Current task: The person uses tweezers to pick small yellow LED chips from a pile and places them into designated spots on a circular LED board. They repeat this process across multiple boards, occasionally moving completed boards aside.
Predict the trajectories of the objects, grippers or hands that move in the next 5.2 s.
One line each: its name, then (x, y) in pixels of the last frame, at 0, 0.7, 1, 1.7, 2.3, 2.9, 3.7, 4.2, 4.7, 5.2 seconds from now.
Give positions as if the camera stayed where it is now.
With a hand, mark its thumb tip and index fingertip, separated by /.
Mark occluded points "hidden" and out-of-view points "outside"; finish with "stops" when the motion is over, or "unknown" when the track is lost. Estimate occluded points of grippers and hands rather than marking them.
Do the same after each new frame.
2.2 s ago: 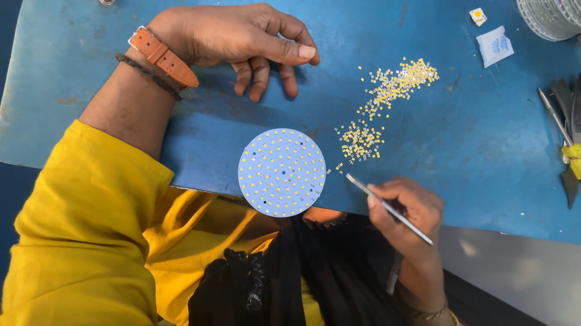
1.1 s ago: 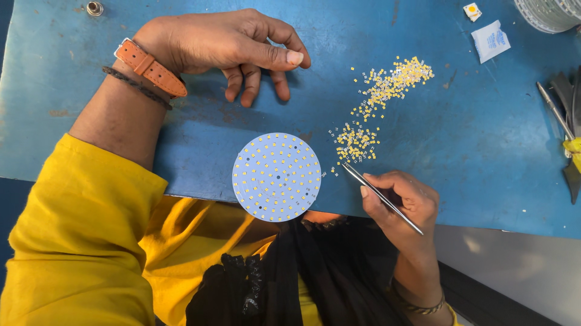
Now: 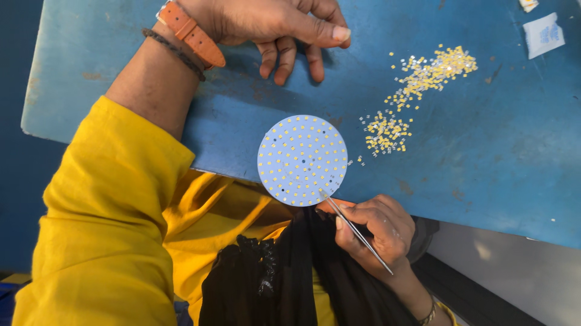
metal tweezers: (358, 233) (390, 202) (399, 205) (384, 203) (411, 193) (406, 193) (395, 185) (407, 189) (377, 226) (398, 219)
right hand: (339, 217)/(348, 212) (370, 188)/(382, 179) (376, 193)/(387, 186) (357, 201)/(363, 185) (389, 180)/(397, 172) (383, 180)/(391, 169) (374, 176)/(384, 161) (386, 179)/(392, 169) (356, 213)/(365, 208) (379, 202)/(387, 191)

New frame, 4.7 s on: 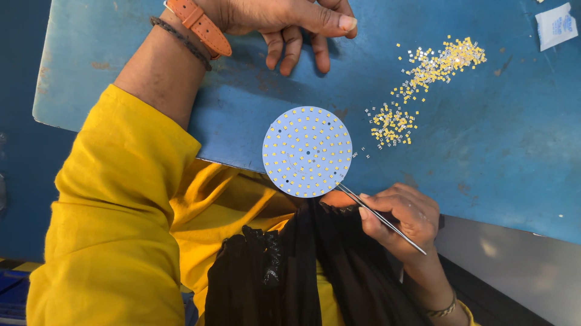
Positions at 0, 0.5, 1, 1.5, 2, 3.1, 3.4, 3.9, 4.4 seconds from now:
metal tweezers: (381, 218) (405, 211) (410, 203) (418, 193) (415, 190) (393, 201) (408, 189) (429, 171) (531, 170)
round LED board with yellow chips: (307, 152) (307, 152) (307, 152) (307, 152) (307, 152) (307, 152) (307, 152) (307, 152) (295, 118)
left hand: (347, 27)/(341, 33) (344, 30)/(342, 40) (335, 34)/(338, 41) (336, 35)/(339, 42) (335, 33)/(339, 39) (348, 27)/(344, 34) (345, 18)/(343, 28) (280, 187)/(294, 181) (250, 108)/(270, 101)
right hand: (360, 206)/(369, 200) (383, 194)/(392, 183) (386, 191)/(398, 183) (393, 181)/(403, 174) (391, 179)/(401, 170) (368, 198)/(375, 184) (388, 181)/(391, 169) (408, 149)/(408, 142) (498, 130)/(505, 113)

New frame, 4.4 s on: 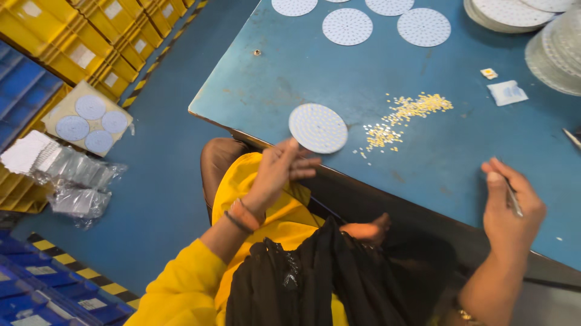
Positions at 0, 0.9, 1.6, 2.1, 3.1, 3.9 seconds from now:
metal tweezers: (510, 192) (500, 181) stops
round LED board with yellow chips: (318, 128) (313, 111) (326, 127) (256, 80) (362, 75) outside
left hand: (294, 139)/(309, 142) (279, 103)/(290, 100) (301, 136)/(317, 132) (244, 125)/(259, 116) (326, 98)/(342, 111) (197, 254)/(218, 281)
right hand: (491, 174)/(497, 164) (437, 181)/(507, 147) (480, 191)/(546, 174) (516, 209)/(571, 205) (481, 199)/(537, 201) outside

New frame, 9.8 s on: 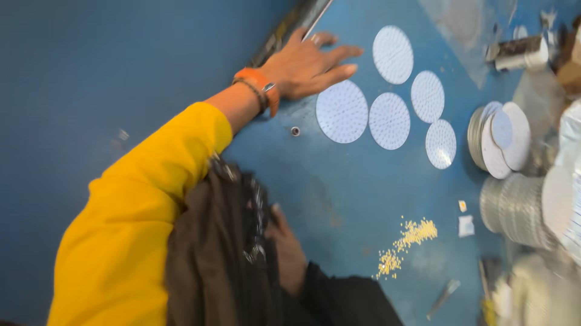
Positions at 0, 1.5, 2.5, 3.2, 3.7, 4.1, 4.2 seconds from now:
metal tweezers: (443, 299) (443, 299) (362, 306) (368, 268) (387, 250) (372, 293) (385, 271)
empty round LED board: (342, 111) (338, 203) (336, 211) (336, 212) (339, 212) stops
pile of yellow LED chips: (408, 242) (408, 242) (408, 242) (408, 242) (409, 233) (404, 228) (404, 228)
left hand: (351, 71)/(358, 47) (387, 132)/(372, 137) (374, 152)/(361, 153) (371, 152)/(358, 155) (375, 154)/(360, 155) stops
right hand: (246, 247)/(235, 226) (438, 291)/(434, 276) (353, 306)/(357, 296) (359, 270)/(366, 264) (376, 257)/(382, 251) (367, 283)/(368, 277) (378, 276)/(381, 270)

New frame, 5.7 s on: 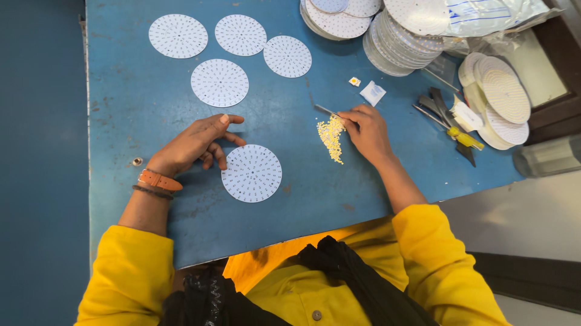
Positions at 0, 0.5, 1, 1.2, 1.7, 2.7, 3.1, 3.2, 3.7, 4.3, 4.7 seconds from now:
metal tweezers: (333, 115) (350, 147) (350, 141) (330, 155) (328, 173) (357, 175) (382, 187) (377, 196) (369, 233) (364, 221) (362, 219)
empty round LED board: (251, 173) (264, 209) (266, 212) (266, 212) (266, 212) (278, 194) (283, 194) (283, 194) (285, 202) stops
pile of yellow LED chips: (331, 136) (330, 158) (330, 158) (323, 163) (323, 160) (329, 155) stops
left hand: (231, 112)/(244, 119) (239, 144)/(250, 148) (212, 95)/(238, 103) (223, 107)/(244, 114) (230, 115)/(241, 118) (212, 236)/(222, 205) (256, 110)/(257, 113) (264, 111)/(271, 123) (276, 142)/(287, 147) (269, 147)/(283, 150) (271, 149)/(284, 149)
right hand: (341, 120)/(339, 111) (358, 153)/(355, 144) (355, 151)/(355, 144) (340, 163)/(339, 154) (332, 187)/(332, 175) (366, 186)/(367, 178) (375, 188)/(371, 177) (366, 194)/(363, 184) (357, 227)/(360, 218) (351, 214)/(355, 206) (349, 214)/(354, 205)

